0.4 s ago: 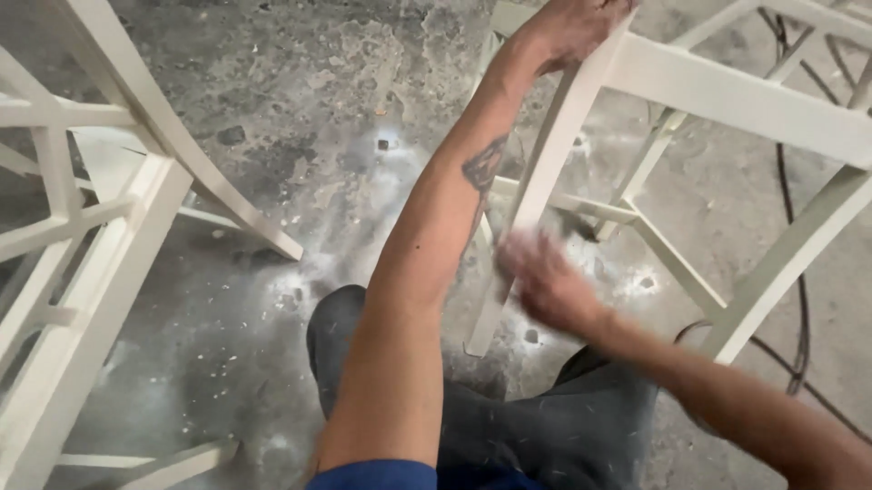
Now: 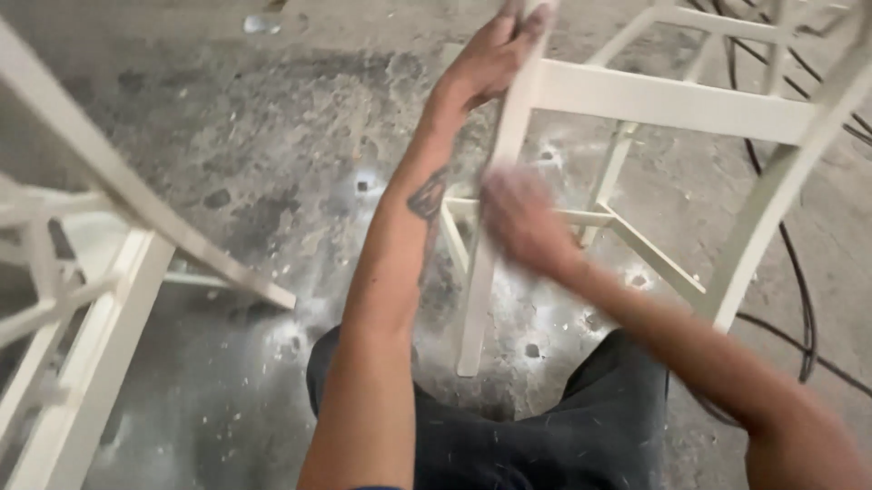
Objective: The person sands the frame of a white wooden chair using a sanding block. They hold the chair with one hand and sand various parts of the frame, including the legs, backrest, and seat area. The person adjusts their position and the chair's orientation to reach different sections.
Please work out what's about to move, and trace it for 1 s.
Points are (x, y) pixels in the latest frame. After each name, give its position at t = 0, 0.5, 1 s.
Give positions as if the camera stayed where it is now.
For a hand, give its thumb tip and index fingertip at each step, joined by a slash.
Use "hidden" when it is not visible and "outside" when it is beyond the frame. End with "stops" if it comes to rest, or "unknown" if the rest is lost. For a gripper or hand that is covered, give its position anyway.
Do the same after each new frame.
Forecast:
dark sanding block: (492, 215) (491, 235) hidden
right hand: (496, 223)/(487, 193) (506, 262)/(485, 242) (501, 311)/(476, 288)

